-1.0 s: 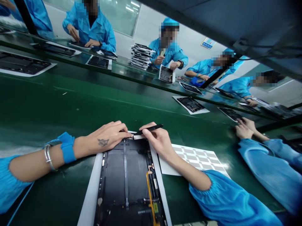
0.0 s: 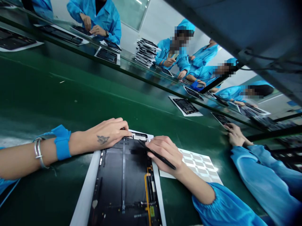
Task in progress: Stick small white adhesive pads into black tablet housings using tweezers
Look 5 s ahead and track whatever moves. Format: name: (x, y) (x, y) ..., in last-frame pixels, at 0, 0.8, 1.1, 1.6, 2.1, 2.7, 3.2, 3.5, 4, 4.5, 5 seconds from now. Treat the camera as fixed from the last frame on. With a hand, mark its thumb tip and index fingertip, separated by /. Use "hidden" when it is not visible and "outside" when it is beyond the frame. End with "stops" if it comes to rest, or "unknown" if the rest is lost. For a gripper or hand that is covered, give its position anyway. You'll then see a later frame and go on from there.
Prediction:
black tweezers: (159, 157) (150, 134) (151, 136) (162, 129) (164, 131) (162, 131) (172, 126) (140, 132) (133, 135) (141, 149) (142, 137)
black tablet housing on white liner: (126, 183) (125, 181) (125, 180) (123, 179) (123, 177) (123, 178) (122, 177) (123, 177) (125, 179) stops
left hand: (124, 135)/(129, 137) (124, 134)/(129, 136) (123, 133)/(129, 136) (122, 134)/(133, 136) (123, 134)/(134, 137) (122, 134)/(134, 137) (129, 135)/(142, 137) (125, 136)/(134, 136) (121, 137)/(129, 138) stops
right hand: (149, 153)/(142, 147) (143, 132)/(138, 134) (143, 135)/(138, 136) (157, 127)/(151, 131) (160, 128)/(154, 132) (159, 128)/(153, 132) (164, 125)/(156, 127) (139, 132)/(138, 136) (139, 136)/(138, 140) (143, 146)/(135, 142) (138, 138)/(133, 140)

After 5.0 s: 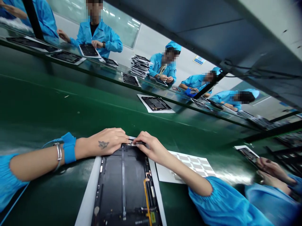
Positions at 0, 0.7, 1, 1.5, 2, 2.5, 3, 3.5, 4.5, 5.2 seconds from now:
black tweezers: (140, 143) (178, 140) (185, 143) (180, 150) (205, 142) (222, 127) (216, 152) (206, 165) (210, 159) (153, 130)
black tablet housing on white liner: (126, 185) (129, 171) (120, 92) (96, 84) stops
black tablet housing on white liner: (156, 104) (156, 104) (156, 104) (156, 104) (153, 99) (135, 155) (117, 178) (117, 178) (117, 178) (123, 188)
small white adhesive pad: hidden hidden hidden hidden hidden hidden hidden hidden (196, 161) (143, 144)
left hand: (122, 142)/(129, 145) (128, 132)/(123, 135) (103, 70)/(101, 70) (127, 95)/(130, 90) (141, 103)/(142, 99) (126, 210)/(146, 210) (184, 207)/(187, 181) (182, 195)/(187, 179) (183, 195)/(186, 181) (125, 142)/(128, 144)
right hand: (137, 144)/(132, 146) (170, 134)/(162, 133) (181, 138)/(173, 135) (179, 144)/(172, 143) (198, 138)/(182, 132) (228, 122)/(207, 118) (222, 149)/(200, 147) (204, 162)/(193, 165) (217, 155)/(206, 159) (151, 126)/(147, 135)

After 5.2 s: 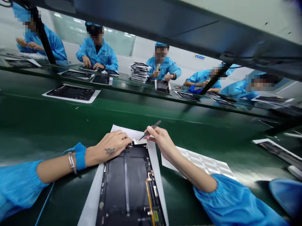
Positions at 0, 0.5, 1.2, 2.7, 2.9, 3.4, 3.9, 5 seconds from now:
black tweezers: (150, 130) (150, 132) (151, 133) (145, 140) (145, 142) (158, 136) (159, 137) (161, 134)
left hand: (127, 143)/(130, 145) (127, 143)/(129, 145) (127, 143)/(129, 146) (126, 143)/(131, 145) (126, 143)/(131, 145) (125, 145)/(134, 145) (124, 146)/(136, 146) (131, 146)/(144, 145)
right hand: (146, 126)/(146, 135) (145, 128)/(147, 139) (146, 130)/(147, 140) (139, 140)/(136, 142) (139, 141)/(135, 143) (152, 134)/(149, 141) (155, 134)/(153, 143) (157, 133)/(152, 135)

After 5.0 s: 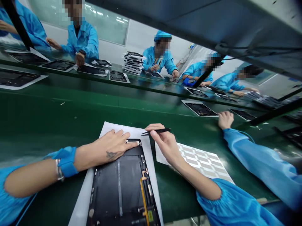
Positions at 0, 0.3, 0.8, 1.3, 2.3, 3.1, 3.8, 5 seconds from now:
black tweezers: (156, 131) (134, 138) (126, 142) (138, 151) (135, 146) (160, 142) (153, 150) hidden
black tablet housing on white liner: (122, 185) (122, 192) (121, 193) (121, 187) (122, 193) (127, 173) hidden (89, 90)
black tablet housing on white liner: (201, 109) (201, 109) (201, 109) (201, 109) (201, 109) (201, 109) (201, 109) (173, 104)
small white adhesive pad: (132, 144) (132, 144) (132, 144) (132, 144) (132, 144) (138, 136) hidden hidden
left hand: (124, 145)/(139, 142) (124, 146)/(125, 143) (119, 147)/(123, 145) (121, 147)/(122, 146) (119, 144)/(124, 145) (123, 130)/(119, 128) unknown
right hand: (151, 130)/(146, 132) (136, 139)/(134, 143) (131, 142)/(130, 147) (137, 149)/(130, 149) (136, 143)/(127, 146) (158, 137)/(150, 141) (156, 144)/(150, 150) (157, 107)/(158, 104)

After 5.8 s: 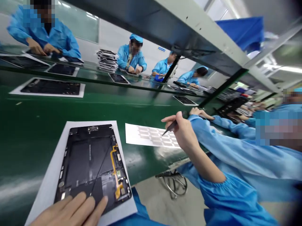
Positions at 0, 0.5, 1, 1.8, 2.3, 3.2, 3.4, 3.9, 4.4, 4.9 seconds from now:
black tweezers: (173, 125) (156, 128) (155, 126) (160, 120) (115, 117) (114, 119) (114, 119) (114, 119) (115, 120) (107, 126)
black tablet housing on white liner: (96, 144) (92, 167) (92, 167) (92, 167) (98, 169) stops
small white adhesive pad: hidden hidden hidden (145, 127) (106, 128) (106, 131) (107, 132) (106, 132) (106, 132) (104, 132)
right hand: (179, 111)/(163, 122) (154, 126)/(151, 130) (151, 124)/(151, 131) (161, 118)/(157, 122) (112, 112)/(112, 119) (108, 117)/(111, 125) (108, 117)/(111, 126) (108, 117)/(110, 125) (108, 118)/(111, 126) (101, 127)/(100, 130)

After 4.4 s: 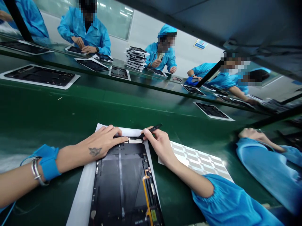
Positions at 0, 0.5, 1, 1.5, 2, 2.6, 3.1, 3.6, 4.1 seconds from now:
black tweezers: (150, 131) (142, 138) (142, 139) (156, 133) (155, 133) (162, 130) (132, 139) (139, 141) (149, 146)
left hand: (109, 139)/(129, 139) (112, 140)/(127, 141) (111, 140)/(127, 142) (114, 140)/(130, 141) (115, 141)/(130, 141) (123, 142)/(137, 141) (116, 143)/(126, 142) stops
right hand: (144, 128)/(143, 136) (136, 138)/(132, 140) (136, 140)/(132, 141) (151, 129)/(147, 135) (151, 129)/(147, 135) (156, 128)/(150, 130) (132, 139)/(131, 144) (141, 140)/(140, 144) (145, 145)/(139, 149)

